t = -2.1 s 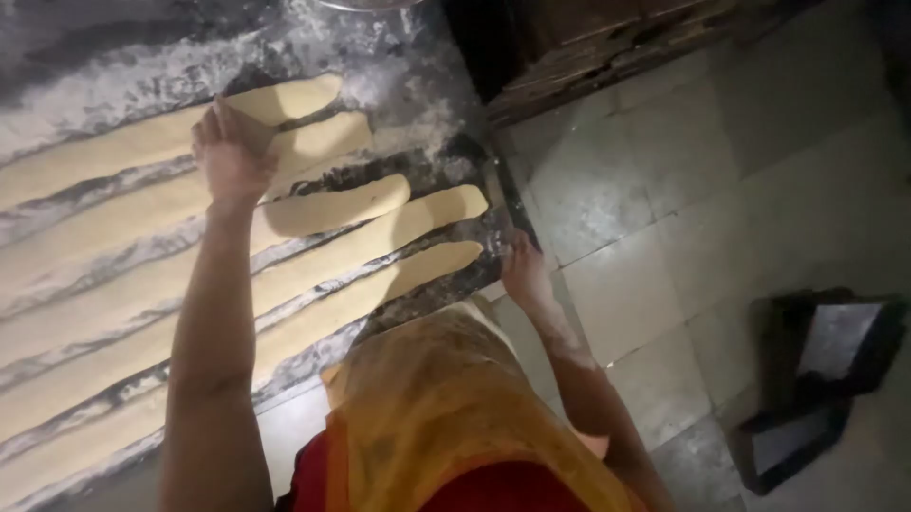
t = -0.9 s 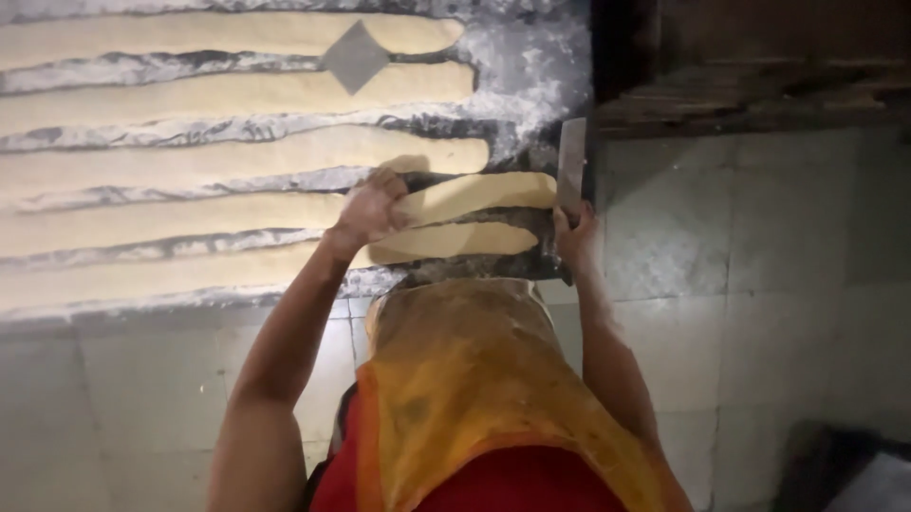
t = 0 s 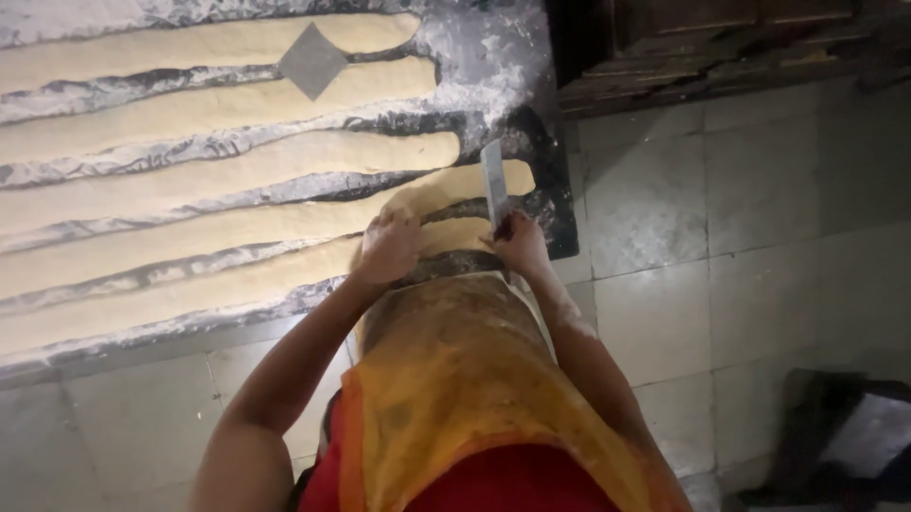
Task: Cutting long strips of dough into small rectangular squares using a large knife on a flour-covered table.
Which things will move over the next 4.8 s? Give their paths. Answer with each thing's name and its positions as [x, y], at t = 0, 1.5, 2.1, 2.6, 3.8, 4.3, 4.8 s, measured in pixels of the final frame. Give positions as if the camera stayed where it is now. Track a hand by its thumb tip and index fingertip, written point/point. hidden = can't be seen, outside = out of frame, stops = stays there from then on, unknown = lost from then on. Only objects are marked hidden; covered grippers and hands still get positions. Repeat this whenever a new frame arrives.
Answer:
large knife: [495, 192] [525, 193] [534, 192] [536, 186] [526, 168] [607, 196] [610, 232]
long dough strip: [263, 226] [293, 225] [296, 222] [266, 227] [291, 227] [271, 222] [271, 222]
long dough strip: [256, 280] [286, 278] [277, 280] [277, 280] [286, 279] [256, 281] [256, 281]
small dough scraps: hidden hidden hidden hidden [532, 155] [537, 180] [510, 85]
left hand: [418, 252]/[417, 220] [500, 239]/[502, 181] [486, 205]/[487, 163] [444, 216]/[429, 166] [503, 247]/[511, 195] [532, 178]/[531, 116] [508, 106]/[529, 78]
right hand: [482, 239]/[504, 229] [531, 232]/[536, 214] [534, 236]/[547, 215] [541, 239]/[558, 213] [533, 209]/[548, 183] [589, 222]/[588, 222] [600, 263]/[606, 259]

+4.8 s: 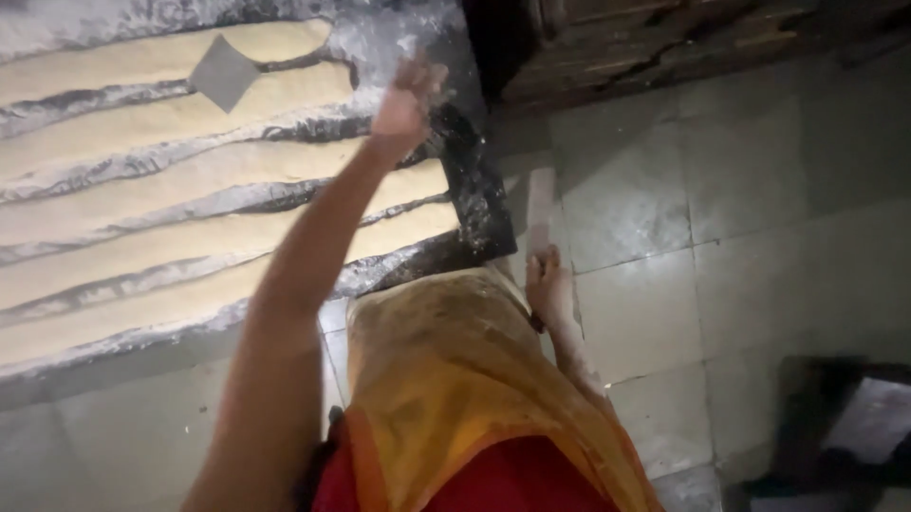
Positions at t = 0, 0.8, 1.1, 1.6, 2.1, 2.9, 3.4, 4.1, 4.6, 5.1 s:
large knife: [539, 228] [497, 258] [507, 309] [517, 284] [495, 247] [404, 204] [404, 203] [406, 202] [512, 244] [555, 280]
square metal plate: [223, 73] [232, 70] [281, 95] [438, 198] [435, 200] [427, 199] [427, 199] [427, 199] [438, 200] [368, 214]
left hand: [421, 105]/[440, 75] [250, 70]/[238, 65] [271, 77]/[274, 56] [428, 203]/[447, 170] [426, 229]/[430, 175] [381, 233]/[369, 171] [366, 221]/[362, 175] [365, 218]/[357, 174] [443, 213]/[444, 174] [357, 204]/[371, 180]
right hand: [534, 259]/[542, 256] [488, 290]/[496, 284] [486, 327]/[497, 324] [499, 312]/[515, 307] [486, 288]/[497, 279] [415, 249]/[422, 234] [415, 252]/[422, 233] [416, 245]/[426, 222] [489, 269]/[507, 265] [533, 300]/[530, 303]

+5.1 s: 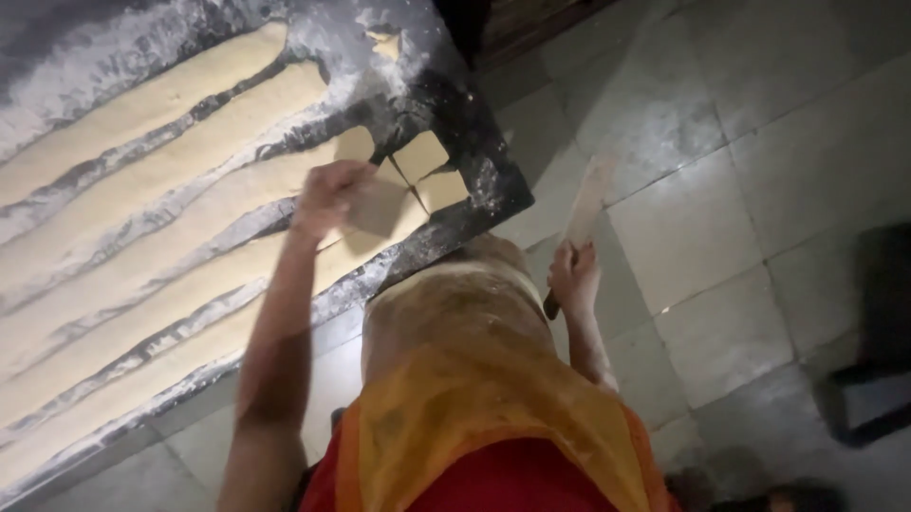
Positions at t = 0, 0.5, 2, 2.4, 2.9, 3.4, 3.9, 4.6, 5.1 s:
large knife: [581, 220] [526, 226] [372, 209] [366, 211] [374, 209] [378, 206] [438, 241] [457, 226] [501, 248]
square metal plate: [376, 205] [387, 192] [395, 194] [395, 194] [395, 194] [395, 194] [395, 194] [400, 192] [366, 217]
long dough strip: [221, 276] [221, 276] [221, 276] [154, 298] [164, 295] [164, 295] [106, 336] [133, 337] [133, 337]
left hand: [361, 198]/[369, 170] [379, 202]/[372, 192] [338, 233]/[316, 205] [324, 236]/[308, 200] [324, 254]/[299, 206] [303, 252]/[239, 217] [229, 288]/[204, 276] [386, 224]/[369, 179] [345, 206]/[343, 190]
right hand: [563, 247]/[561, 251] [514, 256]/[520, 252] [396, 261]/[399, 234] [389, 259]/[390, 241] [393, 254]/[397, 244] [401, 249]/[407, 238] [434, 276]/[450, 259] [453, 269]/[471, 254] [489, 288]/[514, 275]

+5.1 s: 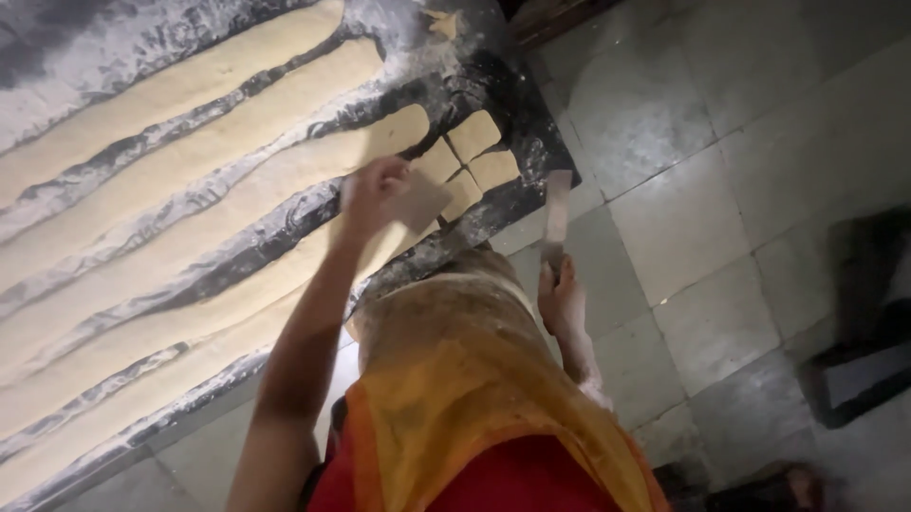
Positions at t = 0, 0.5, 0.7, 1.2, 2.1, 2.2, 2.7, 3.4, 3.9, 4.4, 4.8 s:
large knife: [555, 228] [536, 232] [512, 239] [392, 224] [386, 218] [389, 220] [477, 221] [578, 281] [590, 262] [579, 268] [551, 266]
square metal plate: [419, 199] [415, 204] [413, 205] [408, 207] [408, 207] [408, 207] [412, 199] [374, 211] [363, 229] stops
left hand: [407, 185]/[406, 168] [396, 193]/[401, 186] [392, 205]/[385, 184] [377, 255]/[341, 203] [351, 258]/[331, 213] [354, 256]/[331, 211] [406, 236]/[389, 191] [353, 219]/[357, 205] [349, 241]/[341, 215] [375, 260]/[350, 215] [373, 265]/[361, 226]
right hand: [546, 266]/[566, 255] [528, 273]/[541, 262] [508, 280]/[518, 268] [418, 274]/[423, 254] [406, 268]/[411, 250] [405, 267]/[413, 246] [455, 272]/[479, 253] [556, 306]/[556, 310] [574, 290]/[577, 286] [565, 298]/[569, 293] [542, 295]/[542, 294]

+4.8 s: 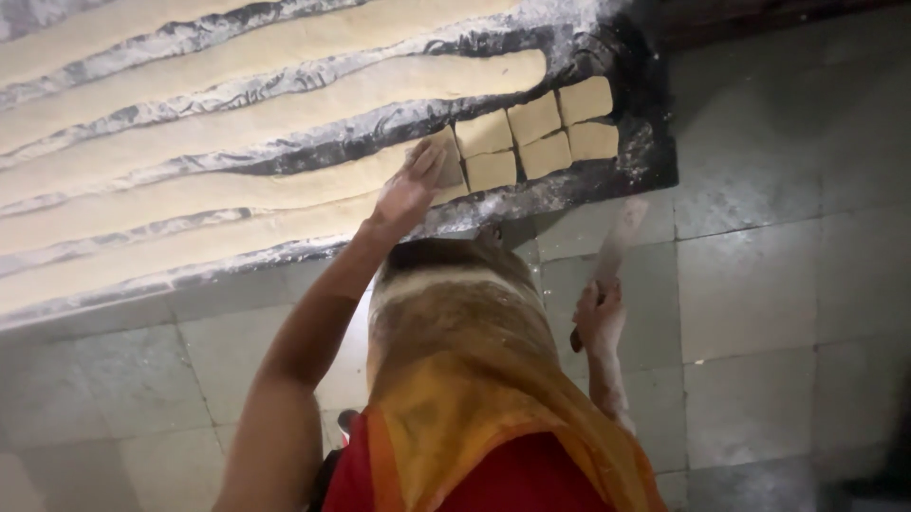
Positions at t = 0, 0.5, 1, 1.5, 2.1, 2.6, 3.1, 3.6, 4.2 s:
large knife: [611, 259] [603, 255] [465, 199] [413, 173] [413, 172] [447, 179] [553, 271] [526, 252] [413, 171]
square metal plate: [443, 164] [443, 166] [431, 163] [431, 163] [431, 163] [431, 163] [420, 150] [383, 179] [342, 182]
left hand: [438, 195]/[442, 152] [467, 202]/[452, 151] [405, 199]/[377, 146] [396, 207]/[381, 149] [385, 205]/[371, 147] [389, 192]/[374, 140] [406, 139]/[409, 132] [366, 163]/[377, 149] [331, 170]/[334, 152]
right hand: [591, 284]/[590, 284] [588, 283]/[593, 277] [483, 265]/[481, 246] [417, 225]/[427, 203] [418, 218]/[425, 206] [431, 234]/[441, 224] [524, 288]/[529, 291] [500, 275]/[510, 275] [423, 214]/[432, 210]

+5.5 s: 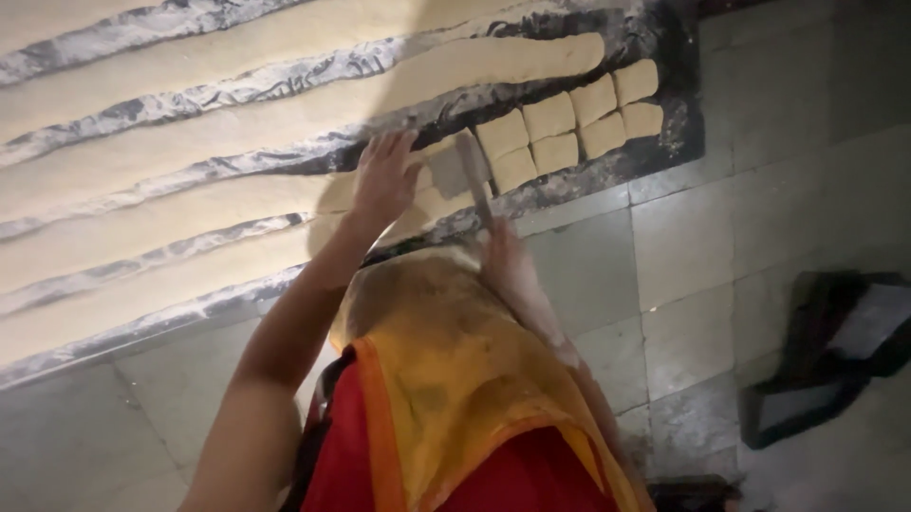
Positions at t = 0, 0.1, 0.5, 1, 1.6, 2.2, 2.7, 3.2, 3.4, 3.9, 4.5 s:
large knife: [475, 185] [451, 178] [436, 173] [438, 171] [536, 236] [560, 242] [530, 242] [401, 198] [384, 197] [392, 196] [383, 194]
square metal plate: [454, 169] [454, 169] [454, 169] [454, 169] [467, 155] [410, 183] [412, 184] stops
long dough strip: [235, 201] [235, 201] [235, 201] [235, 201] [235, 201] [235, 201] [235, 201] [235, 201] [127, 230] [106, 243] [102, 243]
left hand: [418, 166]/[412, 132] [406, 188]/[396, 146] [412, 218]/[403, 161] [407, 217]/[398, 161] [453, 161]/[454, 141] [399, 176]/[404, 166] [399, 177]/[403, 164] [338, 187]/[332, 164] [291, 197]/[279, 165] [215, 228]/[206, 202] [310, 224]/[298, 189]
right hand: [488, 244]/[495, 236] [466, 232]/[475, 221] [445, 224]/[453, 211] [447, 215]/[460, 197] [519, 271]/[537, 257] [551, 280]/[556, 271] [525, 278]/[539, 264] [424, 260]/[426, 252] [389, 249]/[407, 233] [402, 246]/[409, 229] [382, 250]/[405, 230]

